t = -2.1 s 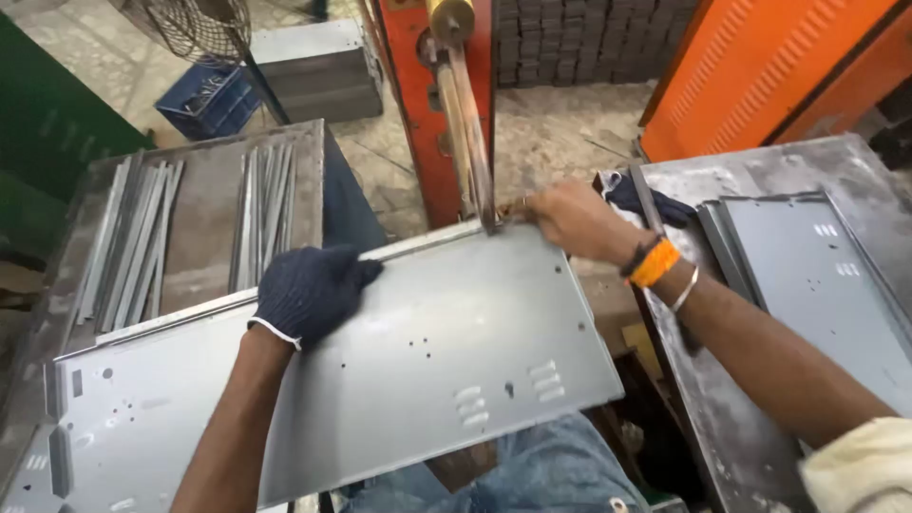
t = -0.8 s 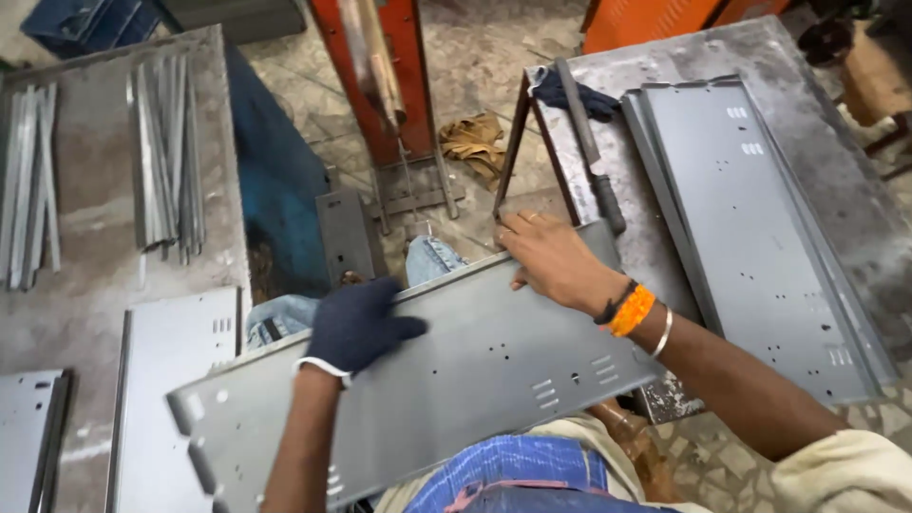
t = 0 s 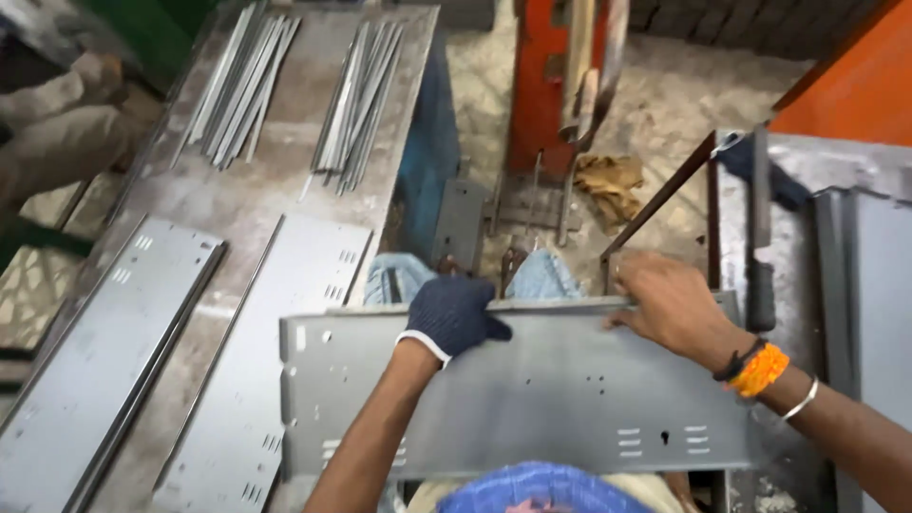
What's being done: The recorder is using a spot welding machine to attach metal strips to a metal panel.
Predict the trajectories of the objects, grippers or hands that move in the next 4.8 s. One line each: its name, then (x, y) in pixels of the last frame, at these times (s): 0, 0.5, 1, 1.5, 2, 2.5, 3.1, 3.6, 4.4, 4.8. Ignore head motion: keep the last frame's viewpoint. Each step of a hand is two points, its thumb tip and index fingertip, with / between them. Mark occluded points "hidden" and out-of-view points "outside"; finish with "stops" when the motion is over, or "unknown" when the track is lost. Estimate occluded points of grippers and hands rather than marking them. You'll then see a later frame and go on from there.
grey sheet metal panel with vents: (513, 392) (400, 386) (268, 357) (273, 330) (277, 303) (281, 278) stops
grey sheet metal panel with vents: (886, 313) (886, 313) (886, 313) (886, 313) outside outside (795, 187) (628, 129) (552, 105) (512, 35)
long metal guide bar: (527, 304) (642, 254) (583, 285) (876, 341) outside outside outside (789, 148) (628, 49) (622, 42)
left hand: (507, 336)/(481, 309) (333, 348)/(337, 344) (252, 302)/(246, 288) (736, 378)/(759, 341) (757, 348)/(760, 327) (776, 226)/(756, 212) (635, 240)/(669, 213) (612, 224)/(631, 198) (401, 185)/(399, 174) (357, 160)/(356, 156)
right hand: (607, 311)/(626, 285) (703, 293)/(720, 281) (613, 302)/(619, 289) (836, 351)/(870, 373) outside outside outside (829, 178)/(835, 158) (699, 68)/(709, 80) (696, 57)/(701, 76)

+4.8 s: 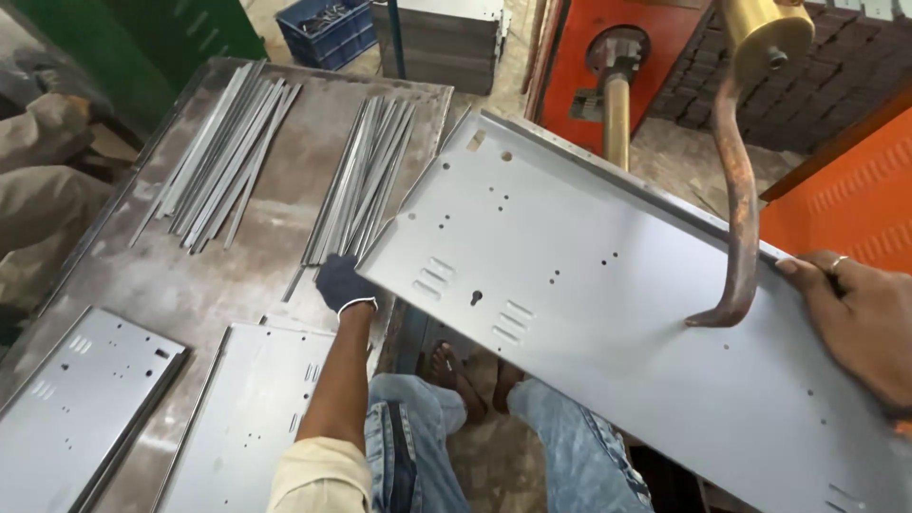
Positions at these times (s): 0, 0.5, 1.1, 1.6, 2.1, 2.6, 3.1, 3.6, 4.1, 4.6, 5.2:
grey sheet metal panel with vents: (656, 313) (644, 313) (648, 321) (677, 359) (677, 369) (679, 383) (698, 380) (684, 383) (680, 382) (689, 390) (681, 414)
long metal guide bar: (691, 217) (679, 216) (682, 215) (663, 225) (672, 236) (662, 247) (676, 251) (680, 246) (677, 242) (698, 251) (680, 269)
thin metal strip: hidden hidden (349, 286) (327, 236) (445, 258) (625, 291) (655, 258) (670, 254) (667, 250) (694, 261) (676, 278)
left hand: (359, 267)/(358, 263) (357, 272)/(351, 270) (347, 300)/(363, 305) (181, 401)/(186, 378) unknown
right hand: (790, 260)/(786, 272) (777, 260)/(773, 272) (771, 257)/(776, 269) (754, 254)/(749, 251) (747, 251)/(750, 251) (742, 251)/(744, 251) (751, 268)/(747, 247) (751, 268)/(772, 257) (748, 266)/(781, 266) (812, 281)/(822, 267) (890, 315)/outside

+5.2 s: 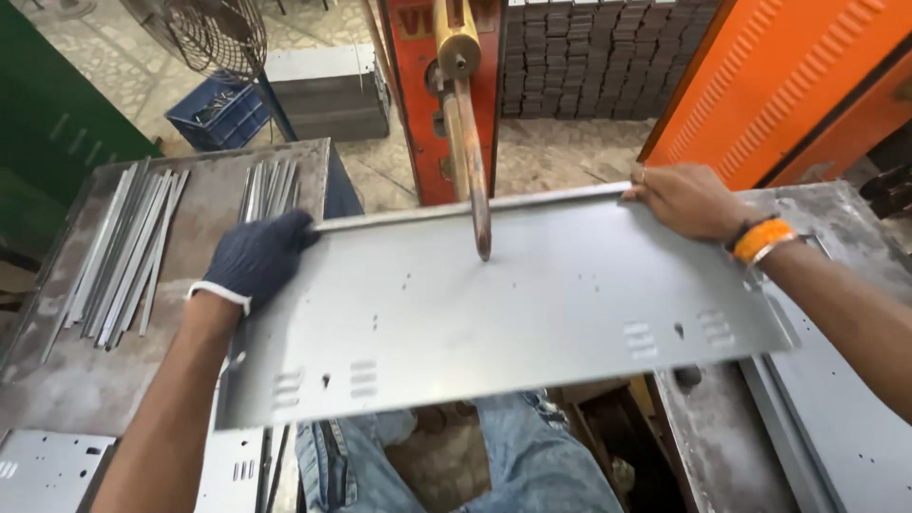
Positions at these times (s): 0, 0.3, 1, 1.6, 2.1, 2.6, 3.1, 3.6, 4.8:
grey sheet metal panel with vents: (492, 306) (497, 353) (558, 346) (593, 345) (636, 330) (654, 331) (597, 324) (438, 373) (313, 396)
long metal guide bar: (477, 207) (485, 238) (540, 235) (570, 242) (609, 228) (634, 231) (578, 227) (438, 258) (313, 291)
thin metal strip: (477, 214) (485, 245) (540, 242) (571, 250) (610, 236) (635, 238) (578, 235) (437, 265) (312, 300)
left hand: (304, 238)/(301, 233) (303, 266)/(293, 266) (369, 262)/(363, 256) (402, 267)/(389, 267) (431, 219)/(436, 226) (435, 209)/(461, 230) (411, 241)/(395, 248) (310, 284)/(287, 247) (369, 287)/(356, 288)
right hand: (630, 193)/(654, 201) (634, 218)/(656, 222) (596, 243)/(611, 239) (628, 244)/(641, 240) (662, 226)/(683, 222) (678, 234)/(712, 232) (625, 237)/(640, 219) (542, 254)/(554, 246) (545, 255)/(541, 253)

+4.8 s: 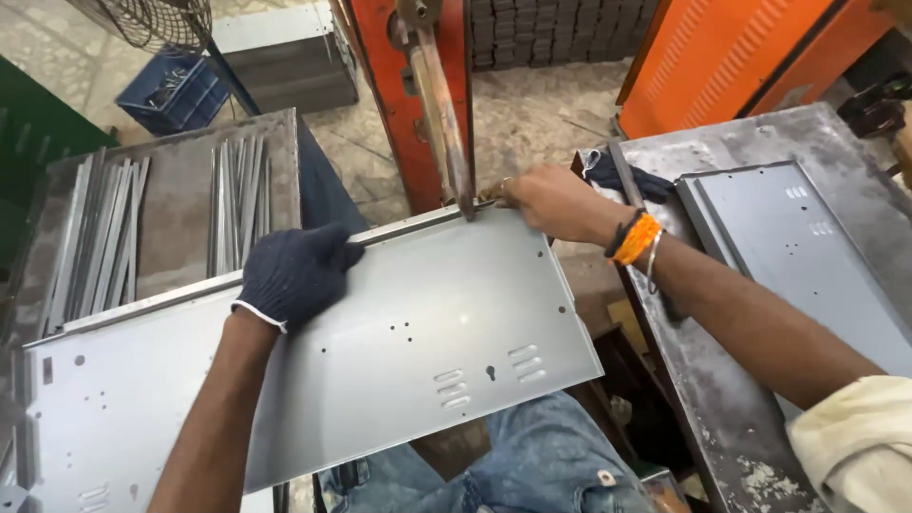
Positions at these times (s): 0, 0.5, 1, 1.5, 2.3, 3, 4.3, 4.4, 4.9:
grey sheet metal panel with vents: (314, 363) (333, 373) (475, 447) (478, 449) outside hidden hidden hidden (210, 450)
grey sheet metal panel with vents: (805, 271) (805, 271) (805, 271) (805, 271) (805, 271) (805, 271) (705, 169) (754, 150) (787, 247)
long metal guide bar: (299, 262) (312, 268) (460, 361) (464, 367) (484, 339) (616, 355) (790, 251) (844, 227) outside
left hand: (356, 251)/(343, 255) (360, 263)/(348, 267) (501, 350)/(491, 349) (480, 386)/(456, 373) outside (600, 333)/(610, 336) (656, 255)/(653, 246) (627, 230)/(632, 242) (665, 263)/(656, 257)
right hand: (528, 202)/(524, 201) (520, 199)/(509, 198) (558, 367)/(536, 314) (559, 337)/(548, 318) (542, 353)/(550, 344) (641, 391)/(652, 387) (802, 270)/(845, 264) (818, 241)/(865, 239) outside

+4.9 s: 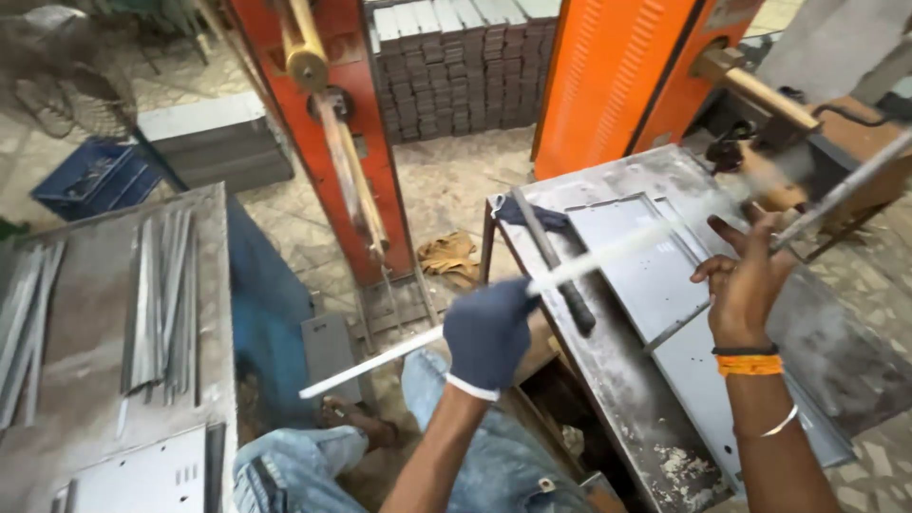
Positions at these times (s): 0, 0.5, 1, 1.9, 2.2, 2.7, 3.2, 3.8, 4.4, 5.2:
grey sheet metal panel with vents: (570, 271) (395, 311) (311, 295) (309, 278) (273, 254) (286, 266) (325, 290) (303, 281) (271, 283) (287, 283)
long metal guide bar: (784, 238) (680, 191) (579, 183) (363, 194) (356, 186) (365, 195) (327, 219) (324, 213) (324, 208) (334, 211)
thin metal strip: hidden hidden hidden hidden (143, 329) (214, 413) (248, 346) (309, 228) (319, 220) (332, 219)
left hand: (532, 298)/(525, 294) (409, 357)/(416, 334) (386, 341)/(390, 311) (319, 411)/(313, 404) (176, 385)/(168, 388) (222, 455)/(226, 447) unknown
right hand: (763, 219)/(738, 214) (642, 201)/(621, 203) (555, 171)/(564, 177) (381, 187)/(385, 184) (402, 193)/(410, 188) (395, 198)/(395, 189) (361, 202)/(366, 198) (361, 211)/(358, 205) (366, 203)/(368, 195) (373, 203)/(379, 197)

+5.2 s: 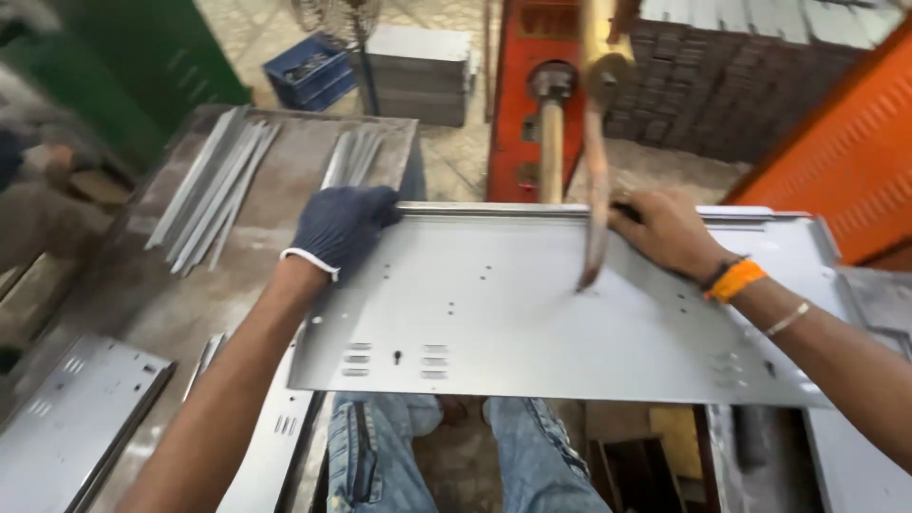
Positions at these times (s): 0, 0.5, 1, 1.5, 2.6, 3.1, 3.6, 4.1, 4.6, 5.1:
grey sheet metal panel with vents: (563, 306) (575, 320) (590, 398) (597, 400) (719, 413) (768, 450) (617, 393) (478, 398) (486, 398) (395, 386)
long metal guide bar: (577, 211) (587, 216) (597, 270) (606, 271) (733, 301) (770, 325) (632, 279) (523, 276) (504, 282) (417, 271)
thin metal strip: (570, 218) (585, 223) (594, 277) (604, 279) (730, 308) (768, 333) (630, 286) (520, 283) (502, 289) (415, 278)
left hand: (393, 216)/(392, 211) (390, 217)/(388, 214) (395, 269)/(387, 267) (402, 272)/(396, 267) (526, 279)/(511, 269) (564, 265)/(567, 259) (436, 254)/(420, 264) (525, 296)/(511, 265) (547, 295)/(525, 291) (455, 286)/(442, 275)
right hand: (615, 217)/(620, 210) (738, 229)/(747, 226) (770, 288)/(786, 291) (763, 294)/(783, 291) (774, 311)/(809, 317) (816, 328)/(866, 333) (731, 301)/(734, 283) (621, 291)/(632, 287) (621, 295)/(635, 290) (637, 285)/(639, 286)

